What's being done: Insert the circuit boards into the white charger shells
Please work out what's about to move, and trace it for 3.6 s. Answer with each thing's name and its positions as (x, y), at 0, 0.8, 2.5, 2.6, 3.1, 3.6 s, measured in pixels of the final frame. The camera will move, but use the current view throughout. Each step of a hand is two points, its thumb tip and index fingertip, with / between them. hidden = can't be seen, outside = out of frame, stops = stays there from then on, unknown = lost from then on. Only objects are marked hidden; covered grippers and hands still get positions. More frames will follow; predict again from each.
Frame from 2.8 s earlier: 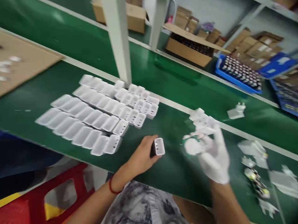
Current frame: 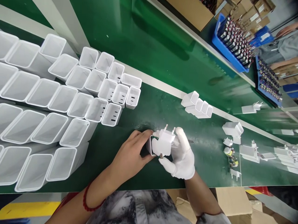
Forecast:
white charger shell: (152, 146) (158, 149) (137, 152) (131, 154) (143, 154) (141, 156)
circuit board with white plug cap: (162, 146) (162, 143) (135, 150) (126, 152) (151, 153) (131, 155)
left hand: (152, 151)/(155, 133) (157, 151)/(161, 134) (127, 160)/(130, 144) (123, 162)/(125, 147) (111, 170)/(115, 157) (116, 155)/(118, 149)
right hand: (160, 159)/(180, 128) (160, 155)/(153, 133) (139, 154)/(134, 141) (140, 156)/(134, 142) (146, 157)/(138, 149) (145, 155)/(140, 142)

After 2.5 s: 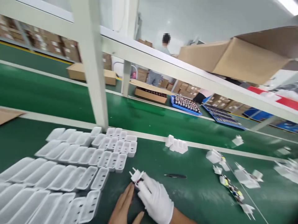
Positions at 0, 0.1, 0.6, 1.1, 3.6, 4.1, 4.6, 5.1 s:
white charger shell: (138, 184) (135, 183) (144, 185) (142, 186) (201, 134) stops
circuit board with white plug cap: (137, 178) (133, 176) (149, 177) (136, 182) (201, 130) stops
white charger shell: (90, 206) (90, 206) (90, 206) (90, 206) hidden hidden (146, 183) (150, 182)
circuit board with white plug cap: (225, 181) (225, 181) (225, 181) (225, 181) (225, 181) (224, 180) (226, 170) (168, 169)
left hand: (131, 207)/(132, 188) (128, 209)/(129, 192) (120, 212)/(122, 199) (124, 192)/(124, 189) unknown
right hand: (140, 193)/(135, 180) (141, 190)/(136, 179) (146, 194)/(138, 181) (144, 185)/(140, 178) (242, 160)/(241, 158) (220, 181)/(222, 176) (234, 166)/(214, 158) (167, 167)/(163, 162)

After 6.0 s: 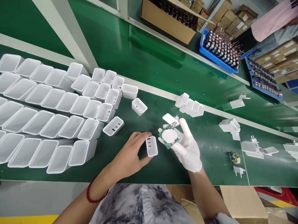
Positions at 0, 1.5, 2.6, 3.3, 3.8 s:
white charger shell: (151, 146) (156, 144) (160, 145) stops
circuit board with white plug cap: (169, 136) hidden hidden (157, 141) (159, 140)
left hand: (151, 153)/(154, 135) (155, 151)/(161, 130) (161, 149)/(163, 131) (158, 149)/(158, 135) (160, 150)/(161, 135)

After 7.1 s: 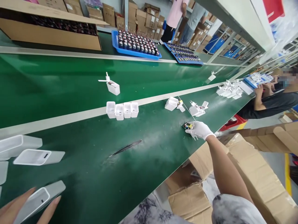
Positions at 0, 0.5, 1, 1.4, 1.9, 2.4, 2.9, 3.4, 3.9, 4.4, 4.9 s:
white charger shell: hidden hidden (64, 205) (77, 188) (73, 195) (70, 202) (69, 195) (76, 191) (81, 191) (84, 189) (86, 191)
circuit board with white plug cap: (188, 126) (193, 122) (137, 134) (82, 177) (71, 174) (90, 171) (82, 181) (82, 183) (82, 185) (80, 194) (69, 194)
right hand: (187, 131)/(188, 126) (188, 125)/(190, 119) (139, 130)/(135, 119) (90, 162)/(86, 153) (55, 204)/(77, 160) (76, 185)/(90, 147) (69, 173)/(88, 152) (89, 191)/(77, 155) (71, 201)/(86, 149) outside/(70, 154) outside/(32, 179)

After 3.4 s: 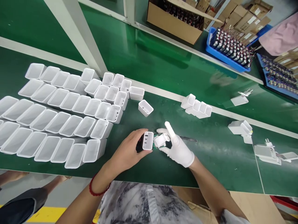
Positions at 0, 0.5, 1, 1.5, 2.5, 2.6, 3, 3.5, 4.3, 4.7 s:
white charger shell: (148, 141) (158, 145) (163, 146) (168, 149) (168, 150) (167, 150) (167, 149) (164, 145) (163, 148) (161, 144)
circuit board with white plug cap: (160, 141) (167, 143) (177, 151) (172, 146) (169, 145) (169, 145) (167, 145) (163, 147) (161, 146) (160, 142)
left hand: (149, 148)/(149, 132) (160, 153)/(160, 134) (169, 156)/(166, 136) (173, 157)/(169, 137) (167, 151)/(166, 137) (166, 151)/(166, 137) (165, 151)/(165, 133) (167, 154)/(165, 137) (167, 153)/(163, 137) (165, 150)/(162, 136)
right hand: (160, 149)/(167, 121) (172, 149)/(176, 121) (182, 160)/(196, 122) (177, 161)/(198, 128) (172, 159)/(188, 131) (172, 159)/(188, 132) (169, 159)/(183, 130) (164, 154)/(165, 127) (164, 143)/(159, 129) (163, 141)/(159, 128)

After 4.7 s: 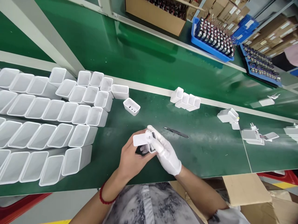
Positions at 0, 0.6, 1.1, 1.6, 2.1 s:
white charger shell: (150, 143) (155, 147) (156, 148) (162, 148) (161, 146)
circuit board with white plug cap: (149, 141) (154, 146) (157, 143) (165, 146) (164, 145)
left hand: (155, 148)/(150, 134) (157, 149)/(156, 134) (158, 151)/(159, 135) (168, 157)/(163, 136) (159, 151)/(162, 134)
right hand: (151, 140)/(148, 126) (158, 136)/(151, 126) (153, 151)/(161, 128) (177, 129)/(172, 125) (156, 161)/(165, 126)

